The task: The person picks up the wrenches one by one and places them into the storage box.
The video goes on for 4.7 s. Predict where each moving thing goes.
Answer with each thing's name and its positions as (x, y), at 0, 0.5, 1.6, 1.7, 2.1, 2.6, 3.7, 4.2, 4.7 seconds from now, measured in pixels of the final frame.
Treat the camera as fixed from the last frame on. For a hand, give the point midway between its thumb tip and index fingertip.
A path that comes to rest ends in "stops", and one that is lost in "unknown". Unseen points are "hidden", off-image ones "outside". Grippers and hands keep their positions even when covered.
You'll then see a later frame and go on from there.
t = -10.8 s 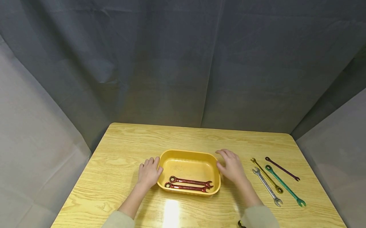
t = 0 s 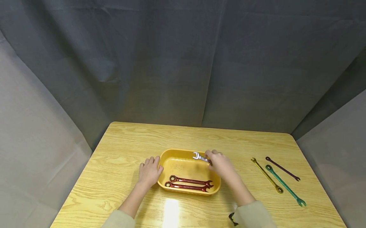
silver open-end wrench: (210, 161) (204, 162) (196, 167) (196, 168) (194, 171) (194, 173) stops
right hand: (212, 161) (206, 161) (199, 166) (199, 167) (197, 169) (196, 171) stops

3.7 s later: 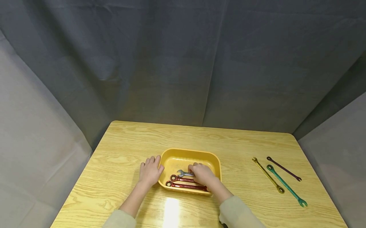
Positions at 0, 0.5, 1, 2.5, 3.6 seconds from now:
right hand: (198, 174) (199, 174) (198, 173) (202, 162) (225, 154)

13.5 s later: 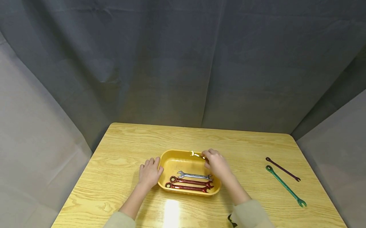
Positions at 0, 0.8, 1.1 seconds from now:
gold combination wrench: (208, 159) (199, 160) (196, 162)
right hand: (208, 158) (199, 159) (197, 160)

